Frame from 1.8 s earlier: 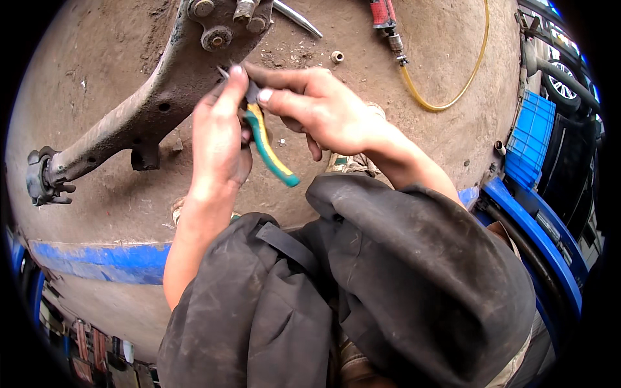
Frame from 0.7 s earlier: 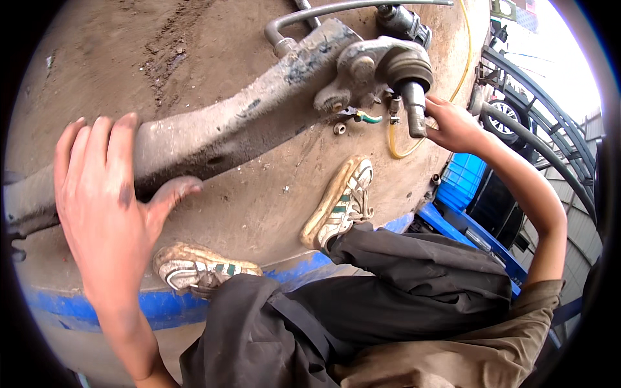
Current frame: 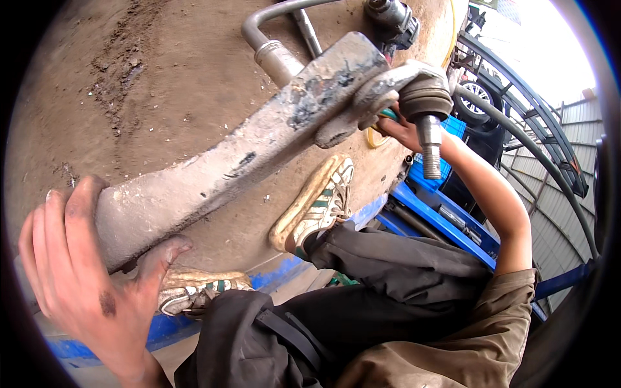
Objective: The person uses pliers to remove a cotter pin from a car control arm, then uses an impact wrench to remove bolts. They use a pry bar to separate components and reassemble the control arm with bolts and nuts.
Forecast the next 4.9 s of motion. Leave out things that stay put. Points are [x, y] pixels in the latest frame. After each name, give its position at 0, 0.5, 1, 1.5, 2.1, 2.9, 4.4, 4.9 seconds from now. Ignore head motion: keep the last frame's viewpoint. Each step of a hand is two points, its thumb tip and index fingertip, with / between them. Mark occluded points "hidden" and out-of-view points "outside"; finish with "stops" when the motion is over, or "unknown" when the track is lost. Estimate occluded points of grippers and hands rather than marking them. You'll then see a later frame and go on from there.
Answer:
green and yellow pliers: [387, 114] [371, 99] [353, 82] stops
metal car control arm: [213, 177] [214, 165] [195, 181] [197, 218] [204, 240] [177, 276] [17, 208] [32, 141]
L-shaped socket wrench: [277, 10] [291, 10] hidden hidden [344, 64] [275, 89] hidden hidden
left hand: [171, 246]/[78, 184] [158, 235]/[76, 172] [111, 240]/[72, 172] [112, 257]/[76, 193] [142, 290]/[128, 253] [153, 306]/[115, 314] [50, 269]/[35, 273] unknown
right hand: [380, 124]/[375, 111] [396, 76]/[387, 50] [345, 17]/[305, 47] [367, 103]/[366, 96] [363, 96]/[372, 64] [452, 67]/[493, 62] unknown

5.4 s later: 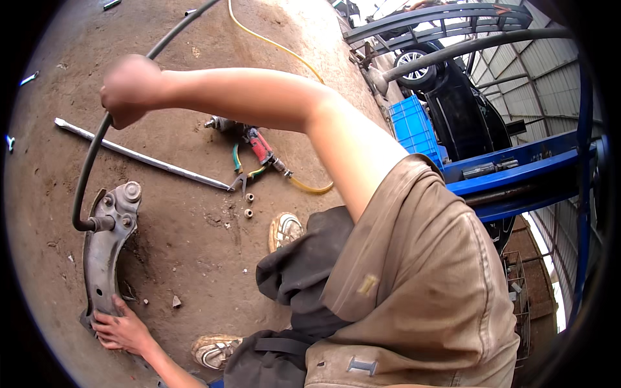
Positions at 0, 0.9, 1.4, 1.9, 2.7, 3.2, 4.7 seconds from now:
L-shaped socket wrench: [105, 126] [96, 159] [83, 170] [80, 172] [79, 192] [78, 201] [84, 170]
left hand: [113, 296]/[93, 310] [123, 286]/[99, 309] [121, 285]/[99, 310] [119, 285]/[97, 309] [120, 282]/[95, 304] [117, 280]/[93, 305] [161, 364]/[125, 358]
right hand: [122, 113]/[130, 105] [123, 100]/[131, 88] [113, 101]/[122, 91] [111, 106]/[120, 92] [126, 109]/[137, 94] [115, 101]/[118, 92] [119, 120]/[118, 110]

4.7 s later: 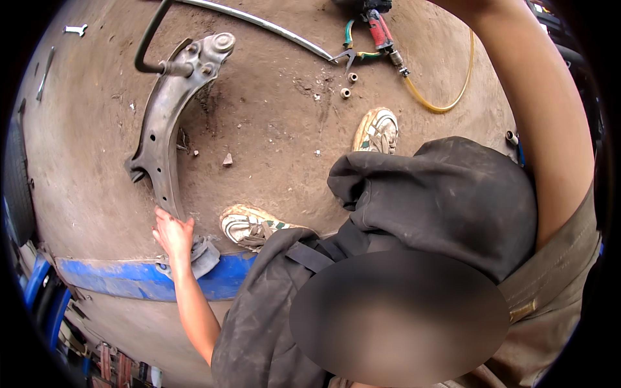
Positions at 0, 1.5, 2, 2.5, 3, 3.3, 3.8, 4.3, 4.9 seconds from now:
metal car control arm: [160, 136] [174, 155] [168, 157] [151, 161] [142, 125] [129, 122] [125, 121] [124, 111] [130, 121]
L-shaped socket wrench: [155, 21] [184, 40] [178, 36] [172, 33] [186, 20] outside outside outside [202, 3]
left hand: [188, 221]/[156, 208] [181, 256]/[150, 229] [170, 258]/[145, 235] [123, 256]/[112, 215] [67, 198]/[68, 185] [75, 184]/[70, 163] [81, 163]/[77, 152] [82, 101]/[81, 87] [145, 44]/[123, 58]
right hand: outside [203, 4]/outside [212, 8]/[210, 4] [233, 52]/[220, 41] [193, 59]/[207, 36] [151, 62]/[168, 19] [140, 70]/[134, 24] [138, 59]/[138, 23] [214, 63]/[205, 29]

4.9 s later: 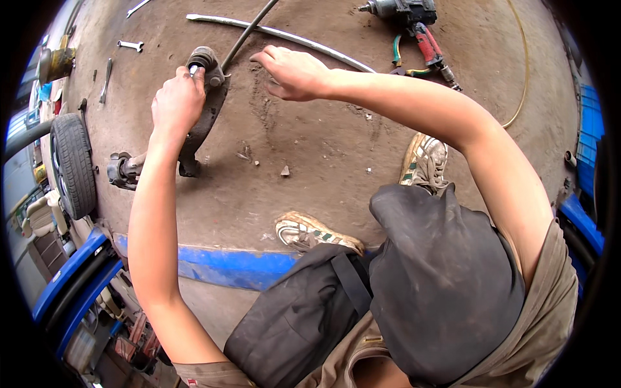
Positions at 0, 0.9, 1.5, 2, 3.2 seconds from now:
right hand: [270, 86]/[257, 54] [309, 84]/[298, 67] [334, 57]/[332, 43] [332, 56]/[332, 43] [328, 55]/[329, 41]

